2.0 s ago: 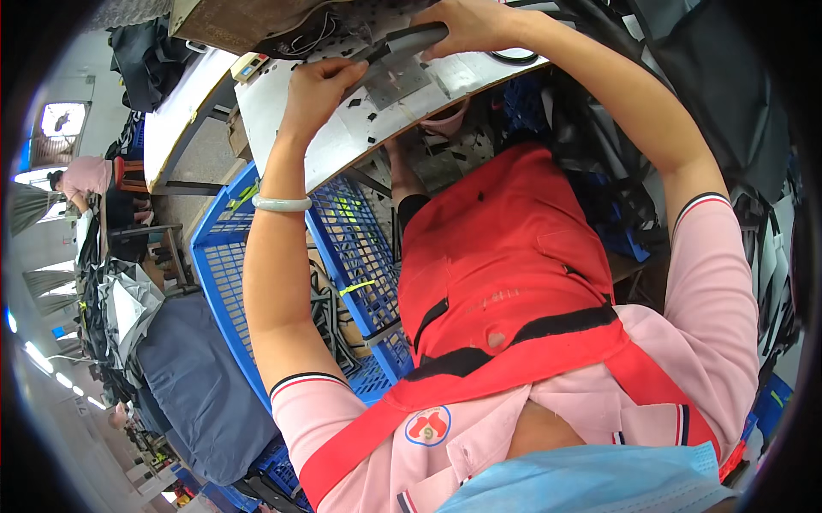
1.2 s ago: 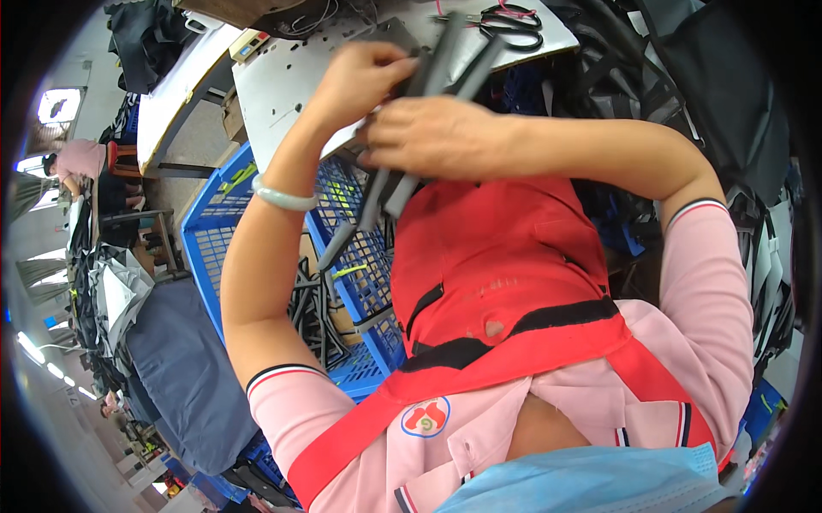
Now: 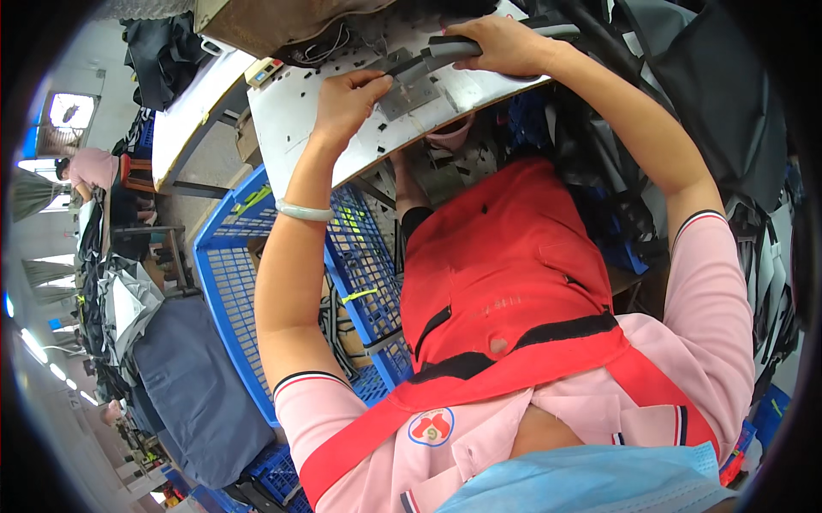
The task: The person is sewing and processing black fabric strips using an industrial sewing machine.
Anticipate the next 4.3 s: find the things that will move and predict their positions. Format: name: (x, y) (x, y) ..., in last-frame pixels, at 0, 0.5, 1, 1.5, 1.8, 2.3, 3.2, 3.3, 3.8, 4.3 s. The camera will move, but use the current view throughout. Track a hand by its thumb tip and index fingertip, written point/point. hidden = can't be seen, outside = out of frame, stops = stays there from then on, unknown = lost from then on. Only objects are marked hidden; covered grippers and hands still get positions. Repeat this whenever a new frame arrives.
linked chain of gray and black fabric strips: (360, 103) (356, 94) (392, 223) (363, 211) (321, 145) (327, 115) (318, 121) (353, 187) (363, 225) (325, 130)
bundle of gray and black fabric strips: (492, 42) (494, 30) (466, 151) (500, 86) (491, 47) (471, 34) (472, 43) (460, 111) (481, 94) (482, 48)
left hand: (390, 80)/(386, 80) (374, 70)/(378, 72) (439, 116)/(440, 117) (392, 158)/(403, 176) (387, 101)/(381, 104) (384, 77)/(379, 82) (349, 75)/(346, 76) (379, 92)/(371, 92) (398, 159)/(408, 178) (380, 88)/(377, 88)
right hand: (458, 63)/(446, 30) (453, 56)/(439, 30) (416, 204)/(416, 197) (482, 120)/(452, 89) (482, 75)/(465, 31) (472, 61)/(457, 17) (486, 66)/(475, 31) (467, 124)/(439, 101) (484, 114)/(464, 82) (486, 65)/(475, 35)

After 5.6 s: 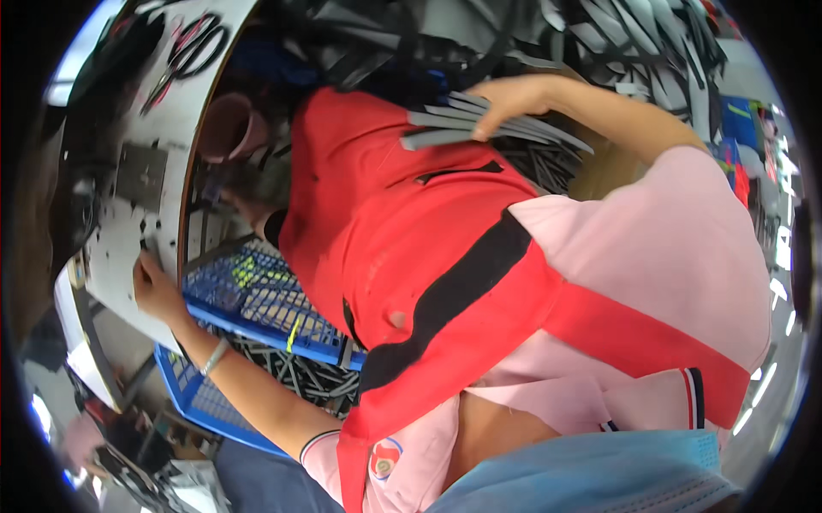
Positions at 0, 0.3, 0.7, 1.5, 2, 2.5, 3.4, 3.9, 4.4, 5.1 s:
linked chain of gray and black fabric strips: (164, 308) (168, 299) (243, 308) (302, 324) (289, 324) (252, 302) (128, 224) (114, 214) (226, 267) (280, 291)
bundle of gray and black fabric strips: (491, 126) (544, 162) hidden hidden hidden hidden hidden hidden hidden hidden
bundle of gray and black fabric strips: hidden hidden hidden (342, 186) (321, 213) (271, 152) (142, 114) (125, 126) (218, 172) (305, 130)
left hand: (149, 244)/(150, 246) (149, 240)/(147, 242) (219, 217)/(226, 216) (311, 259)/(310, 253) (319, 214)/(323, 215) (238, 248)/(255, 246) (122, 182)/(126, 180) (111, 181)/(116, 176) (151, 156)/(154, 152) (307, 223)/(303, 224)
right hand: (480, 138)/(463, 121) (543, 155)/(529, 138) (354, 223)/(327, 209) (342, 200)/(328, 200) (365, 178)/(345, 176) (277, 182)/(254, 178) (153, 126)/(141, 111) (136, 128)/(121, 120) (232, 225)/(225, 224) (314, 172)/(300, 173)

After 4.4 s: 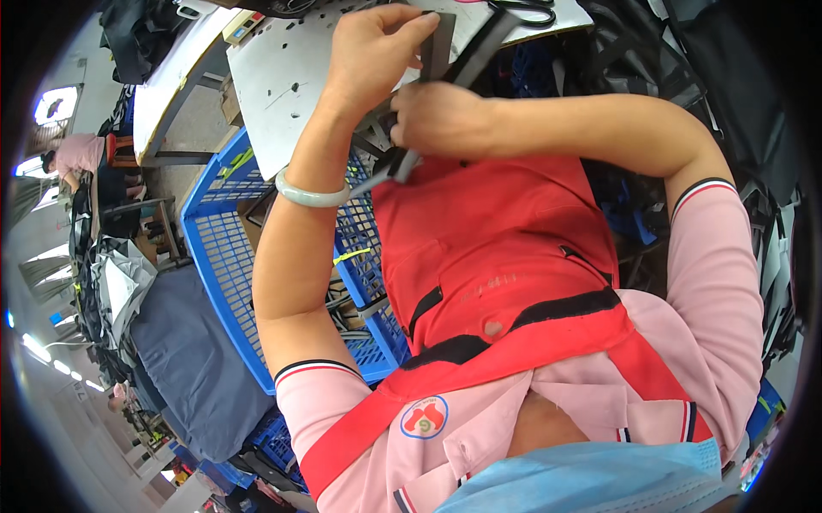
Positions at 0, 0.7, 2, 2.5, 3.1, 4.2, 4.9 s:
linked chain of gray and black fabric strips: (392, 160) (377, 216) (346, 50) (347, 36) (347, 39) (345, 104) (324, 93)
bundle of gray and black fabric strips: (452, 92) (515, 129) outside outside outside (487, 21) outside
left hand: (437, 27)/(432, 27) (443, 189)/(436, 187) (381, 18)/(381, 21) (374, 8)/(377, 9) (370, 4)/(374, 6) (390, 67)/(395, 79) (371, 9)/(376, 14)
right hand: (421, 137)/(417, 131) (494, 162)/(481, 152) (453, 14)/outside (447, 4)/outside outside (474, 53)/(463, 17) outside

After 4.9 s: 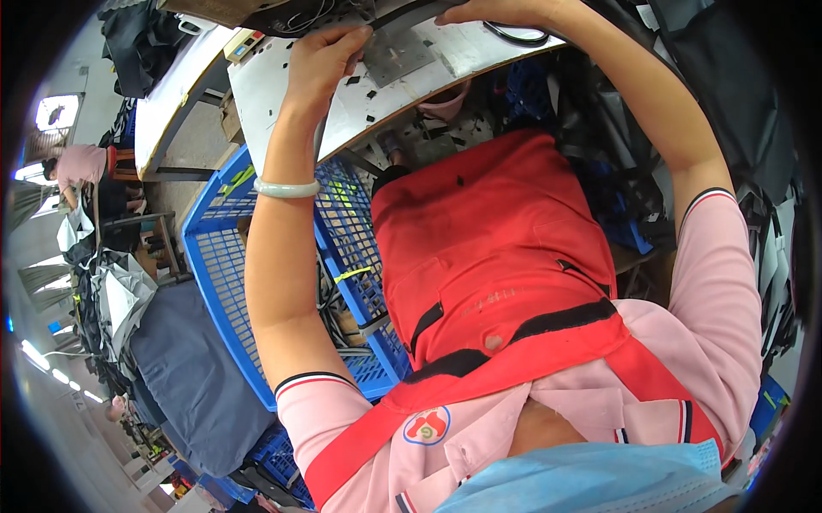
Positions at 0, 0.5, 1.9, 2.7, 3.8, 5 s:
linked chain of gray and black fabric strips: (324, 115) (323, 114) (384, 78) (340, 42) (313, 145) (368, 271)
bundle of gray and black fabric strips: (450, 6) (472, 14) (478, 76) (432, 64) hidden hidden
left hand: (368, 31)/(373, 36) (351, 29)/(364, 31) (394, 59)/(396, 57) (353, 22)/(356, 21) (342, 89)/(336, 87) (439, 227)/(444, 223)
right hand: (446, 20)/outside (437, 22)/outside (420, 48)/(424, 51) (387, 3)/(390, 12) (617, 268)/(618, 254) (494, 230)/(485, 216)

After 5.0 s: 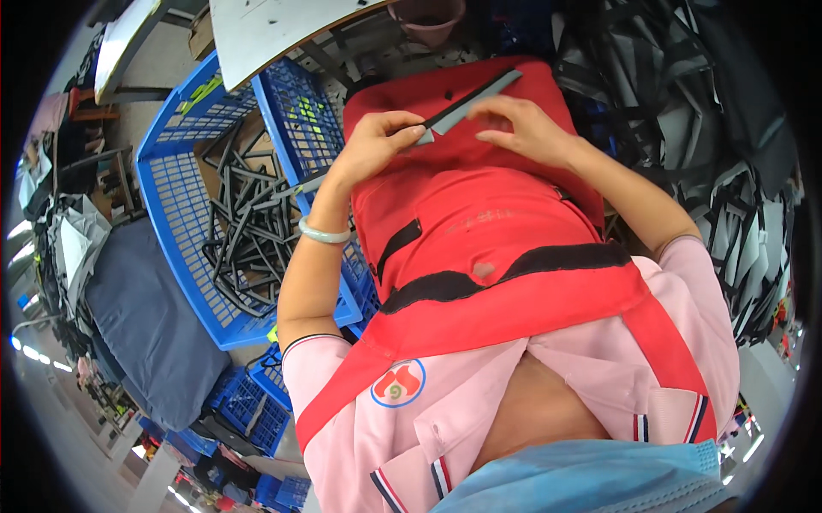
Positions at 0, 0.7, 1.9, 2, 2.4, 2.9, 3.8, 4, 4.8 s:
linked chain of gray and black fabric strips: (334, 176) (281, 114) outside outside (386, 94) (281, 16) outside outside (316, 6)
bundle of gray and black fabric strips: (475, 103) (524, 47) outside outside (494, 23) outside outside outside outside
left hand: (421, 131)/(427, 129) (424, 61)/(418, 56) outside outside outside outside outside outside outside
right hand: (481, 144)/(473, 129) (487, 68)/(476, 48) outside outside (444, 52)/(443, 50) outside outside outside outside

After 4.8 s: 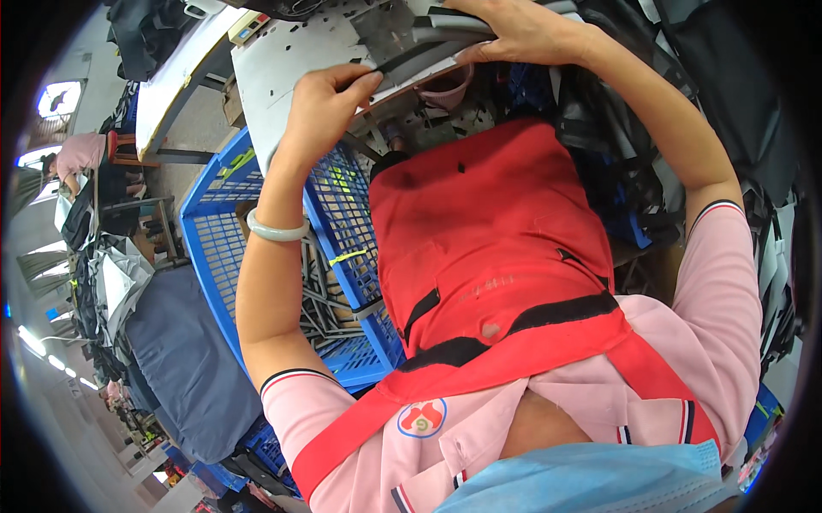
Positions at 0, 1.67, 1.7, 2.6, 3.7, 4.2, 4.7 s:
linked chain of gray and black fabric strips: (327, 109) (355, 35) (357, 35) (371, 197) (316, 49) (308, 66) (284, 98)
bundle of gray and black fabric strips: (488, 26) hidden hidden (455, 111) (496, 0) (543, 1) (571, 9)
left hand: (378, 73)/(380, 79) (364, 6)/(368, 21) (365, 5)/(370, 18) (424, 40)/(421, 53) (334, 32)/(338, 36) (331, 27)/(340, 27) (304, 37)/(312, 40)
right hand: (466, 49)/(452, 8) outside outside (407, 145)/(394, 137) outside outside outside

